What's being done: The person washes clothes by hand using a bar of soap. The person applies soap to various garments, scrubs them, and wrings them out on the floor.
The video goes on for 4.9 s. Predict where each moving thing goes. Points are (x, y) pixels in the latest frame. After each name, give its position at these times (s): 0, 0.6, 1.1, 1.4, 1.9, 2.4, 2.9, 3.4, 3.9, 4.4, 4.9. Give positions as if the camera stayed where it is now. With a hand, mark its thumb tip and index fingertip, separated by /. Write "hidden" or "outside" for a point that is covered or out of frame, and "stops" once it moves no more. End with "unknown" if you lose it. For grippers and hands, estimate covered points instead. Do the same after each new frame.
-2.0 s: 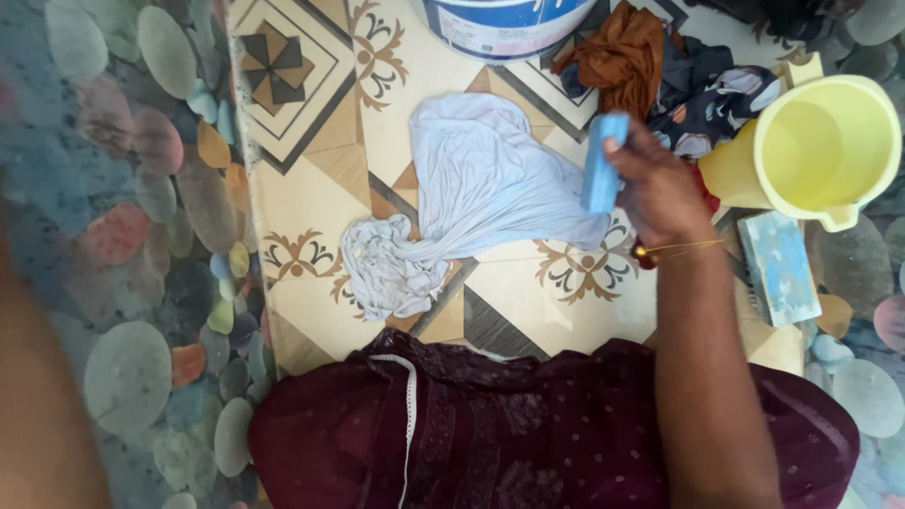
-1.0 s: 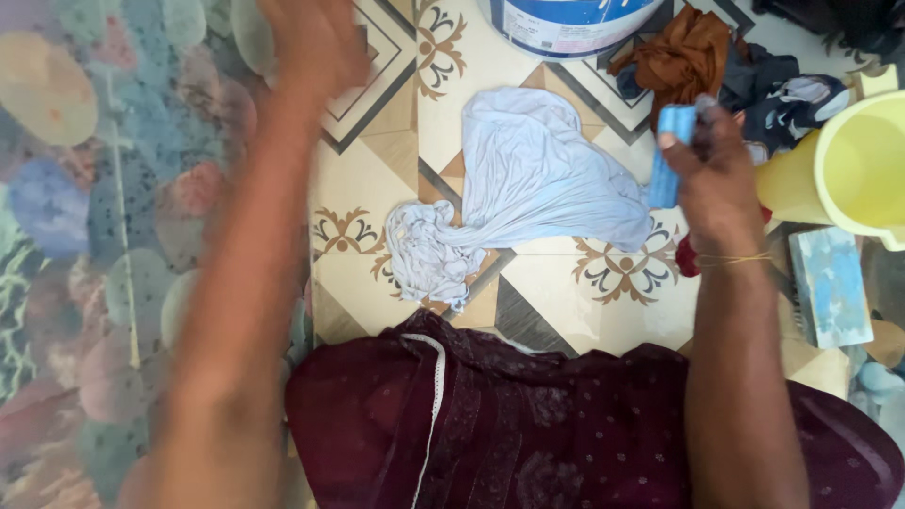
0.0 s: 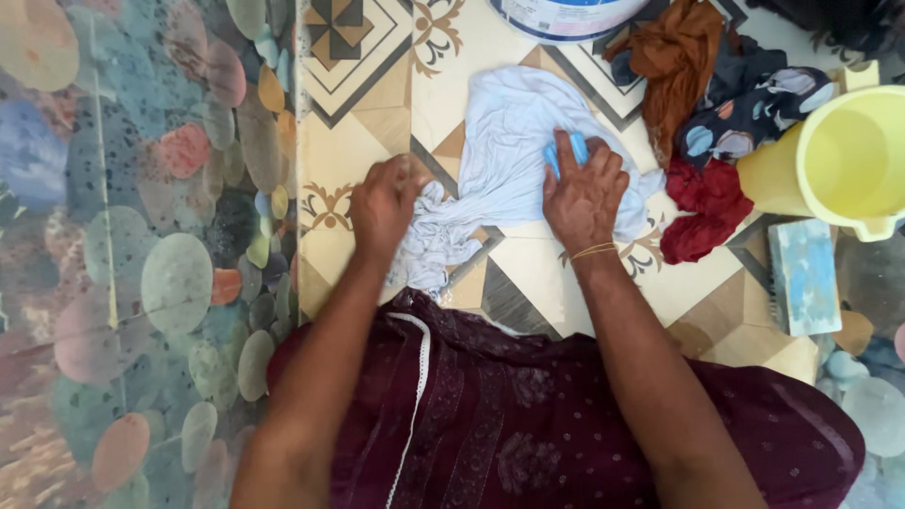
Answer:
blue soap bar: (567, 153) (564, 149) (560, 155) (527, 181) (543, 187) (462, 128) (530, 74) (458, 152) (588, 187) (654, 191) (751, 175)
pale blue garment: (509, 167) (507, 152) (505, 167) (533, 150) (508, 170) (505, 188) (494, 169) (537, 143) (520, 181) (553, 195) (588, 229)
left hand: (410, 172)/(401, 161) (362, 24)/outside (474, 225)/(431, 156) (463, 234)/(457, 204) (463, 237)/(460, 218) (464, 237)/(463, 218) (467, 233)/(468, 208) (464, 230)/(464, 211) (459, 235)/(462, 206) (480, 200)/(429, 184) (564, 142)/(546, 124)
right hand: (548, 174)/(561, 131) (547, 169)/(557, 126) (537, 176)/(548, 136) (529, 202)/(518, 172) (534, 202)/(532, 174) (457, 148)/(447, 128) (499, 120)/(500, 108) (470, 166)/(454, 147) (588, 206)/(596, 171) (668, 173)/(658, 158) (793, 156)/(756, 141)

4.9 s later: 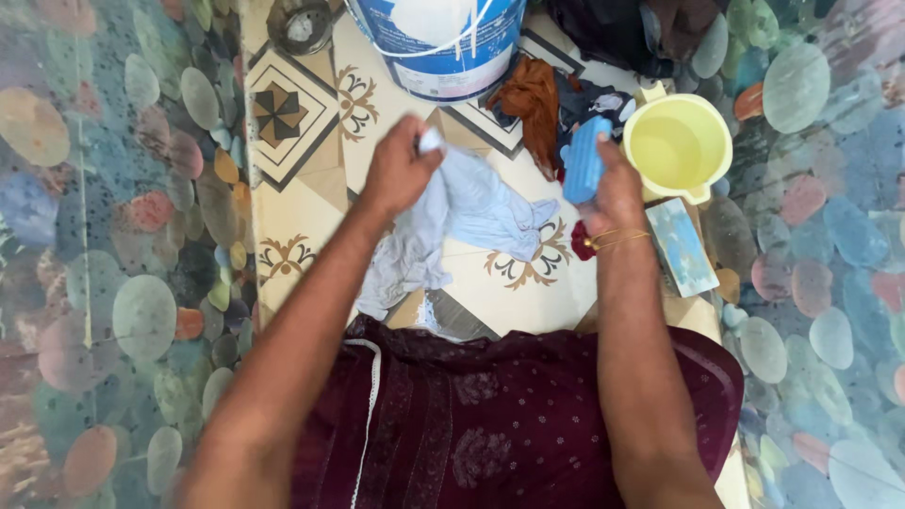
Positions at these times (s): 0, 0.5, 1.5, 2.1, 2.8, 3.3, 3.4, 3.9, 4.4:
blue soap bar: (584, 160) (652, 150) (465, 188) (411, 208) (435, 154) (395, 202) (410, 190) (457, 127) (493, 96)
pale blue garment: (452, 209) (501, 47) (439, 217) (434, 182) (416, 197) (435, 172) (440, 160) (428, 186) (437, 189)
left hand: (437, 156)/(422, 146) (439, 61)/(476, 23) (414, 300)/(398, 297) (404, 254)/(370, 225) (396, 261)/(368, 219) (396, 262)/(367, 219) (395, 261)/(366, 219) (400, 265)/(368, 222) (399, 267)/(370, 225)
right hand: (603, 139)/(581, 136) (681, 123)/(659, 118) (464, 204)/(451, 191) (417, 234)/(401, 227) (433, 177)/(444, 183) (419, 224)/(394, 219) (430, 197)/(415, 189) (460, 156)/(450, 136) (480, 133)/(488, 131)

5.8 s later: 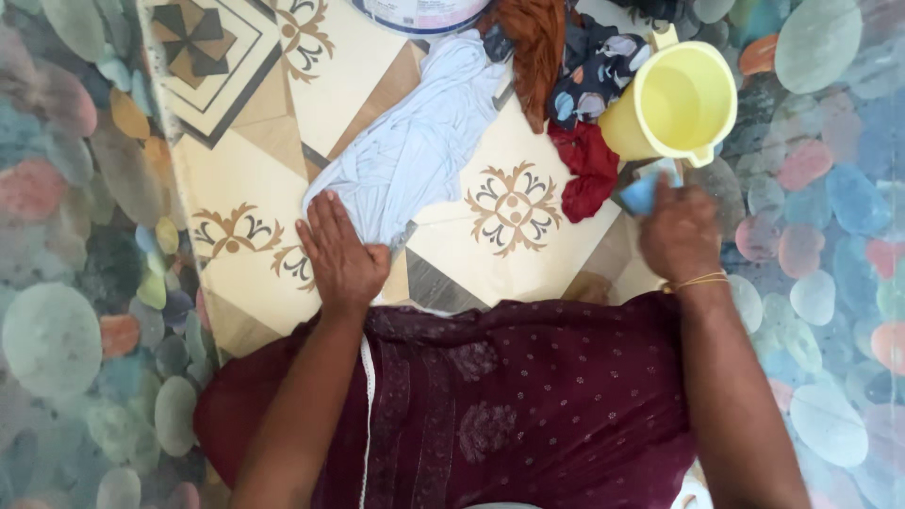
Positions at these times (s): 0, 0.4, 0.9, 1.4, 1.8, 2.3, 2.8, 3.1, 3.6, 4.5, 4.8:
blue soap bar: (643, 195) (702, 219) (679, 198) stops
pale blue garment: (410, 148) (419, 152) (388, 153) (438, 181) (407, 192) (396, 153) (405, 182) (378, 153) (309, 117) (376, 207) (414, 212)
left hand: (369, 246)/(327, 196) (379, 235)/(339, 194) (372, 173)/(326, 161) (421, 177)/(421, 181) (386, 168)/(400, 172) (382, 164)/(372, 137) (388, 177)/(385, 168) (363, 158)/(361, 160) (247, 124)/(267, 129) (365, 209)/(340, 186) (430, 215)/(415, 186)
right hand: (644, 215)/(667, 172) (636, 227)/(675, 192) (389, 123)/(433, 50) (440, 169)/(447, 162) (410, 187)/(399, 182) (408, 176)/(413, 134) (387, 168)/(397, 176) (395, 171)/(387, 142) (279, 123)/(295, 120) (365, 224)/(364, 185) (410, 228)/(428, 182)

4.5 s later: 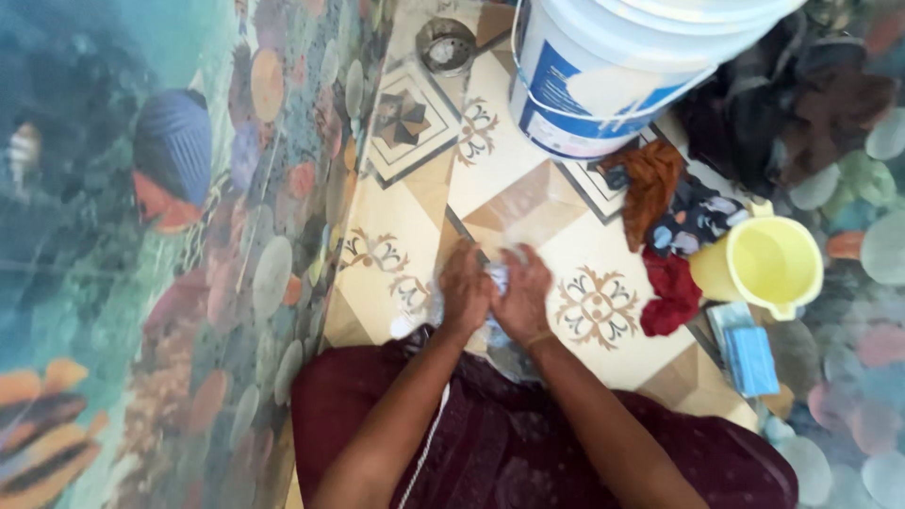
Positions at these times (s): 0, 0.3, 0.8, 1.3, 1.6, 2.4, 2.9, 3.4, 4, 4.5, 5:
pale blue garment: (496, 277) (531, 291) (547, 279) outside outside outside stops
rust-brown garment: (648, 181) (648, 181) (648, 181) (648, 181) (648, 181) (653, 176) (686, 235) (734, 215) (679, 242) (580, 281) (529, 253)
dark grey garment: (696, 192) (696, 192) (696, 192) (696, 192) (696, 192) (696, 192) (644, 256) (609, 220) (648, 219) (699, 217) (699, 217)
left hand: (481, 276)/(469, 252) (539, 297)/(534, 272) (539, 275)/(532, 266) (823, 167)/(798, 104) (865, 125)/(876, 77) (585, 293)/(588, 278) (600, 292)/(582, 263) (615, 247)/(594, 238) (655, 303)/(640, 247) (583, 279)/(569, 235) (496, 248)/(491, 199)
right hand: (485, 286)/(496, 257) (515, 303)/(545, 273) (527, 285)/(539, 272) (842, 151)/outside outside (650, 211)/(685, 205) (762, 245)/(761, 219) (859, 238)/(873, 223) (876, 308)/(883, 286) (665, 291)/(693, 257) (579, 281)/(572, 273)

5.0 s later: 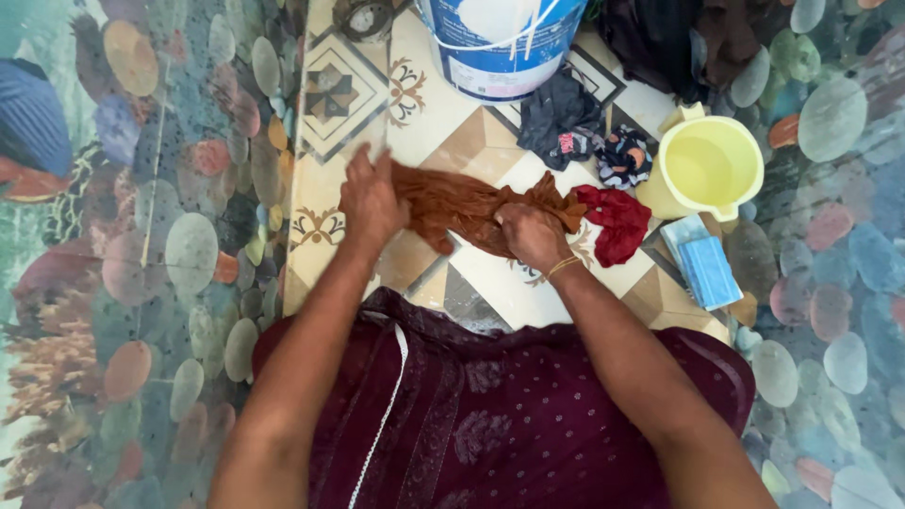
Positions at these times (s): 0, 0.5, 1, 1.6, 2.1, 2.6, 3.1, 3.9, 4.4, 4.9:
blue soap bar: (710, 271) (710, 271) (710, 271) (710, 271) (710, 271) (710, 271) (697, 257) (673, 234) (458, 211) (442, 233)
rust-brown garment: (460, 206) (451, 198) (420, 181) (400, 172) (363, 96) (487, 194) (481, 195) (475, 189) (474, 182) (474, 189)
left hand: (406, 199)/(389, 150) (377, 200)/(387, 194) (346, 71)/(367, 76) (338, 41)/(361, 60) outside/(182, 28) (441, 262)/(434, 242) (441, 285)/(397, 208) (438, 283)/(398, 203) (432, 287)/(397, 205) (429, 289)/(396, 204)
right hand: (502, 219)/(496, 215) (503, 241)/(507, 232) (533, 201)/(515, 155) (501, 211)/(503, 212) (613, 119)/(619, 95) (560, 265)/(553, 241) (665, 265)/(727, 238) (653, 246)/(696, 242) (456, 228)/(452, 205) (447, 250)/(443, 229)

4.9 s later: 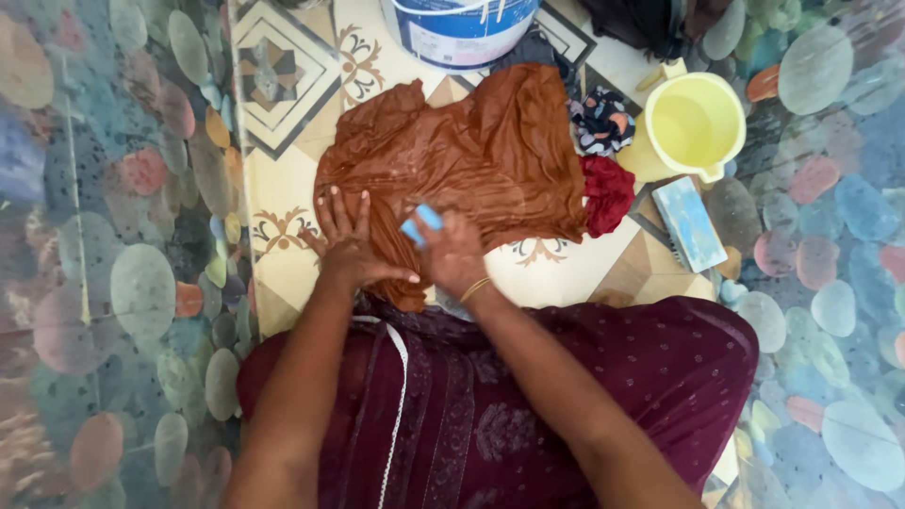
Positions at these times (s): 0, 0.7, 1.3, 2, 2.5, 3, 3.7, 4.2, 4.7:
blue soap bar: (421, 225) (539, 183) (499, 155) (545, 17) (405, 78) (410, 129) (474, 17) (393, 37) (275, 33)
rust-brown garment: (450, 170) (430, 181) (421, 174) (419, 173) (420, 167) (420, 176) (418, 170) (412, 165) (428, 151)
dark grey garment: (534, 52) (534, 52) (534, 52) (597, 46) (588, 54) stops
left hand: (414, 283)/(361, 193) (370, 279)/(326, 183) (419, 232)/(362, 182) (417, 226)/(359, 177) (421, 233)/(356, 179) (421, 232)/(356, 176) (422, 231)/(359, 178) (418, 222)/(354, 172) (420, 223)/(356, 172)
right hand: (428, 239)/(420, 217) (524, 195)/(550, 162) (493, 192)/(525, 162) (549, 71)/(575, 58) (423, 158)/(421, 142) (434, 185)/(433, 180) (493, 99)/(500, 75) (438, 117)/(449, 82) (349, 115)/(329, 70)

